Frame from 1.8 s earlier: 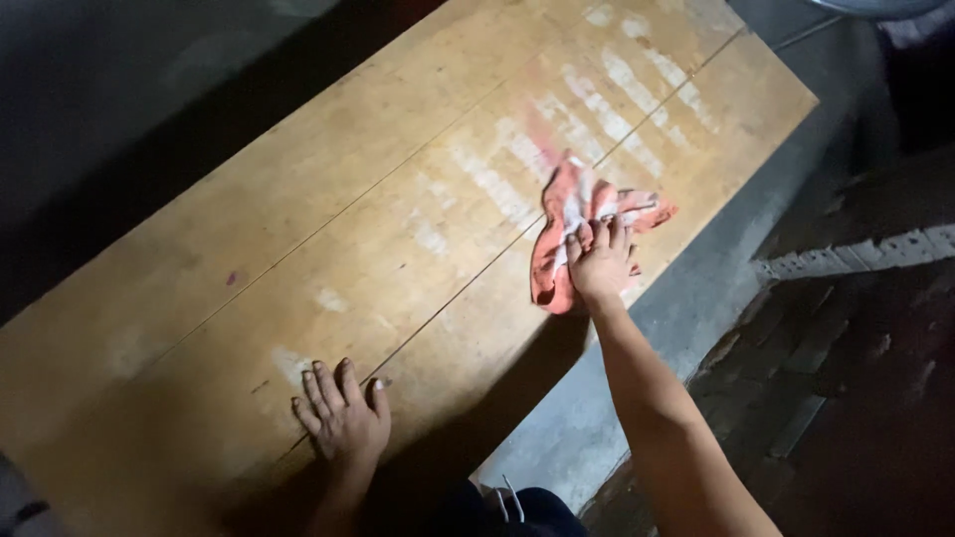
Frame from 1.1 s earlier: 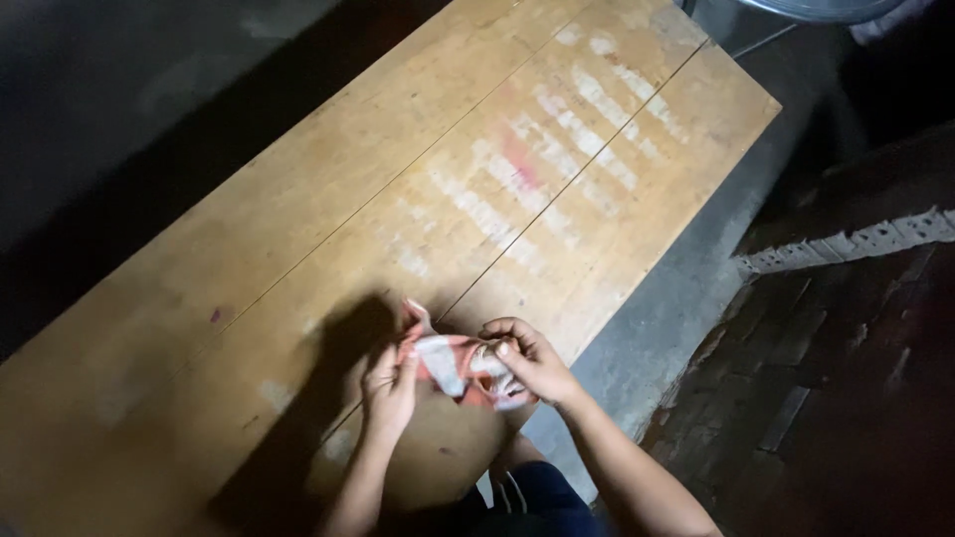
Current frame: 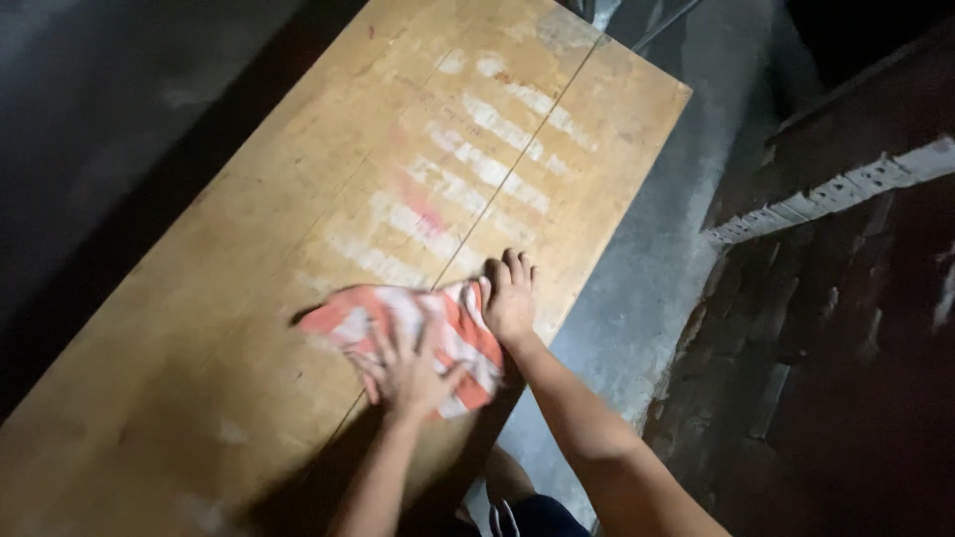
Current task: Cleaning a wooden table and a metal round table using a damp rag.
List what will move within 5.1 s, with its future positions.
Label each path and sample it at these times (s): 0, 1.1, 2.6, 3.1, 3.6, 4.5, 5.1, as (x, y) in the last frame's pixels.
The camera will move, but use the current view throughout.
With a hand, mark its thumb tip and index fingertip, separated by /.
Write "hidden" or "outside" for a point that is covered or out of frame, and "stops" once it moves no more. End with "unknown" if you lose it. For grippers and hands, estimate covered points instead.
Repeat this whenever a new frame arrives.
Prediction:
orange and white striped rag: (410, 340) (481, 185) (482, 355) (510, 337) (586, 213) (623, 150) (635, 104)
left hand: (459, 358)/(419, 312) (482, 203)/(471, 157) (431, 376)/(414, 343) (482, 350)/(456, 315) (564, 258)/(541, 218) (591, 217)/(566, 179) (624, 198)/(601, 160)
right hand: (480, 283)/(492, 262) (489, 287)/(510, 260) (478, 380)/(466, 333) (489, 362)/(488, 322) (563, 220)/(571, 186) (604, 155)/(615, 126) (611, 113)/(624, 81)

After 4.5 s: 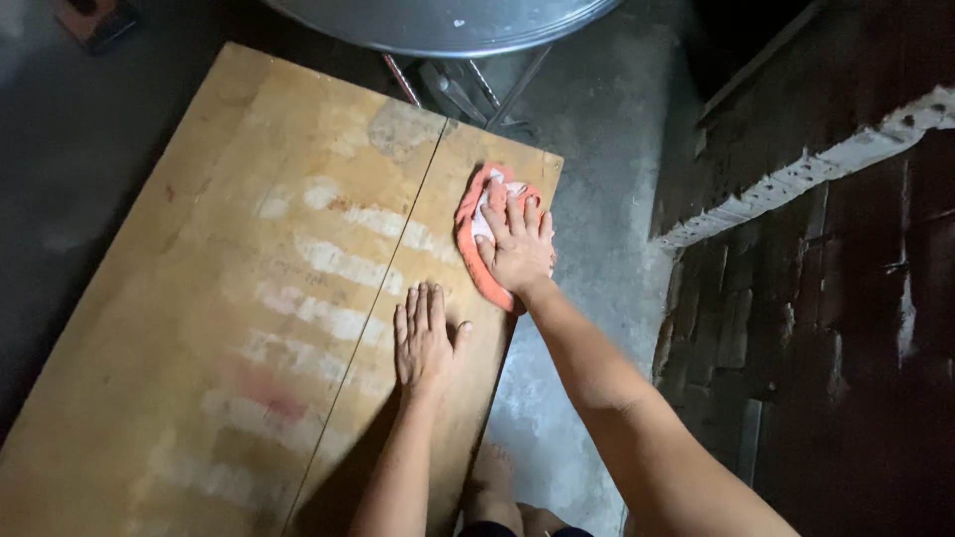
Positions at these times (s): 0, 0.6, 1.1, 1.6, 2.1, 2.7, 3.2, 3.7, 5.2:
orange and white striped rag: (500, 231) (512, 165) (507, 160) (422, 147) (531, 121) (522, 122) outside outside outside
left hand: (468, 323)/(433, 285) (500, 296)/(467, 257) (547, 194)/(522, 146) (455, 151)/(415, 139) (558, 126)/(524, 111) (545, 98)/(523, 100) outside outside outside
right hand: (479, 242)/(486, 205) (483, 187)/(494, 148) (556, 178)/(552, 153) (650, 146)/(643, 138) (703, 51)/(696, 50) outside outside outside outside

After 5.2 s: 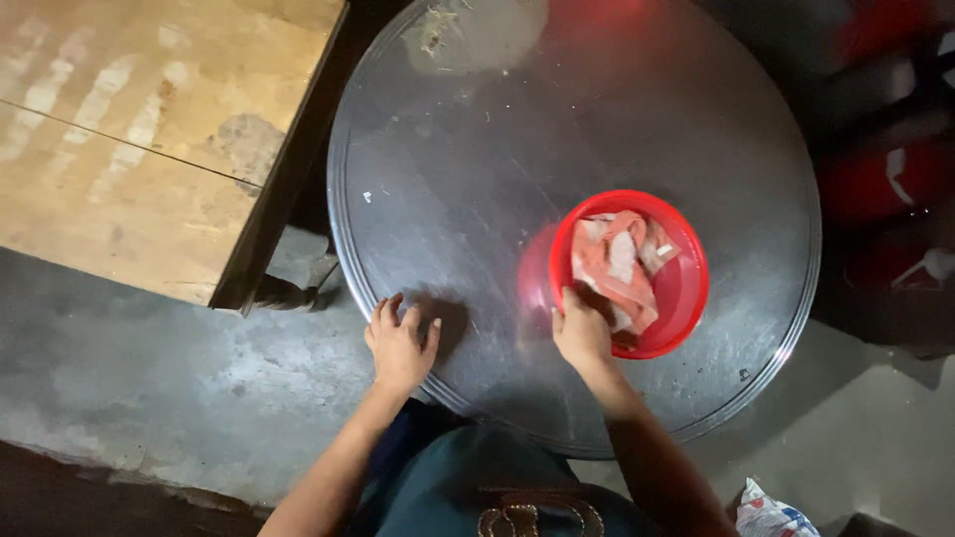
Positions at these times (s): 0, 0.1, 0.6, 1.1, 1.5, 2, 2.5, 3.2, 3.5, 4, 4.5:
orange and white striped rag: (619, 265) (619, 265) (619, 265) (478, 277) (478, 288) (493, 291) (490, 279) (485, 279) (478, 272) (478, 284) (472, 270)
red plastic basin: (630, 274) (608, 274) (515, 278) (490, 285) (478, 286) stops
left hand: (436, 324)/(420, 306) (437, 324)/(426, 305) (441, 297)/(430, 302) (417, 309)/(403, 311) (454, 301)/(452, 268) (458, 301)/(453, 260) (474, 280)/(461, 270) (462, 263)/(457, 250) (466, 309)/(469, 270) (460, 300)/(460, 263) (440, 235)/(478, 250)
right hand: (556, 309)/(567, 288) (536, 312)/(546, 291) (447, 334)/(455, 312) (448, 313)/(456, 260) (450, 312)/(459, 261) (471, 321)/(474, 268) (505, 260)/(496, 253) (509, 249)/(516, 262) (477, 307)/(466, 258) (486, 321)/(481, 270) (486, 280)/(487, 257)

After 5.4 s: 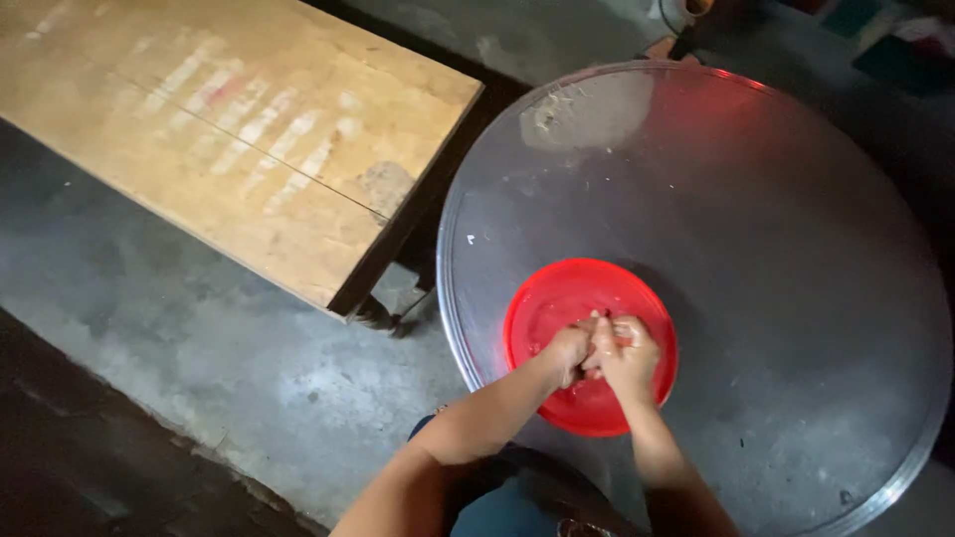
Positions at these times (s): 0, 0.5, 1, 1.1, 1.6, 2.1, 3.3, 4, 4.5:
orange and white striped rag: (594, 351) (596, 343) (593, 349) (596, 342) (598, 329) (564, 329) (575, 333) (565, 339) (579, 336)
left hand: (594, 310)/(610, 334) (597, 306)/(612, 311) (585, 301)/(603, 316) (584, 301)/(601, 319) (573, 306)/(582, 322) (551, 338)/(553, 303) (562, 295)/(574, 315) (554, 314)/(552, 302) (553, 294)/(595, 320)
right hand: (605, 321)/(610, 323) (572, 343)/(599, 313) (594, 322)/(602, 332) (608, 313)/(608, 328) (663, 293)/(629, 303) (550, 386)/(562, 334) (565, 332)/(580, 311) (565, 319)/(579, 336) (599, 307)/(600, 330)

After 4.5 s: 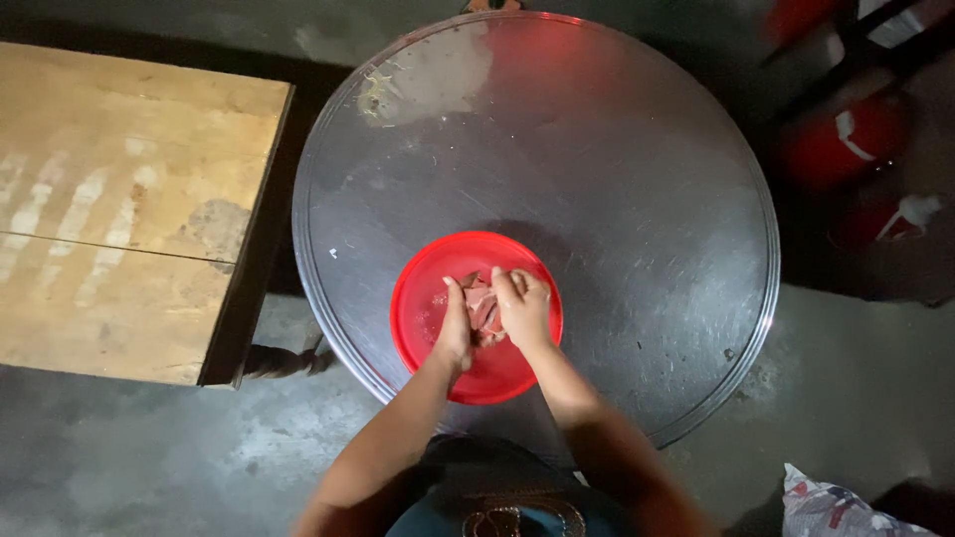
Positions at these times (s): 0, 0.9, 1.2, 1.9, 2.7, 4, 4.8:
orange and white striped rag: (482, 309) (480, 304) (539, 279) (612, 313) (627, 319) (622, 307) (598, 293)
red plastic basin: (476, 316) (476, 316) (476, 316) (476, 316) (480, 289) (396, 228) (412, 185)
left hand: (445, 276)/(495, 288) (462, 279)/(479, 293) (471, 278)/(473, 290) (504, 312)/(505, 304) (417, 317)/(411, 309) (336, 236)/(317, 217) (450, 325)/(450, 306)
right hand: (492, 275)/(500, 297) (469, 294)/(487, 305) (583, 241)/(566, 245) (649, 236)/(626, 288) (680, 231)/(663, 289) (677, 225)/(650, 276) (658, 211)/(618, 264)

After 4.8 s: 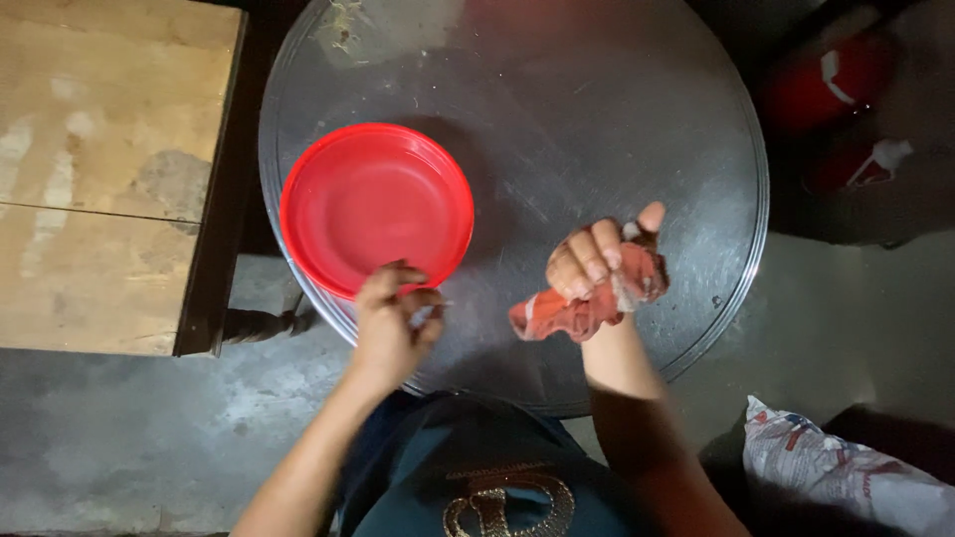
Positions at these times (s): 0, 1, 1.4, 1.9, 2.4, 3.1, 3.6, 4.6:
orange and white striped rag: (594, 295) (620, 222) (578, 263) (539, 310) (471, 329) (473, 323) (498, 322) (585, 305)
left hand: (432, 321)/(432, 301) (286, 365)/(276, 352) (545, 303)/(530, 228) (448, 322)/(437, 307) (406, 336)/(380, 309) (451, 370)/(436, 330) (407, 362)/(361, 337) (479, 358)/(442, 324)
right hand: (661, 206)/(618, 266) (647, 220)/(639, 204) (638, 247)/(631, 211) (647, 304)/(663, 287) (527, 308)/(536, 281) (553, 289)/(558, 282) (483, 320)/(517, 284) (555, 306)/(576, 269)

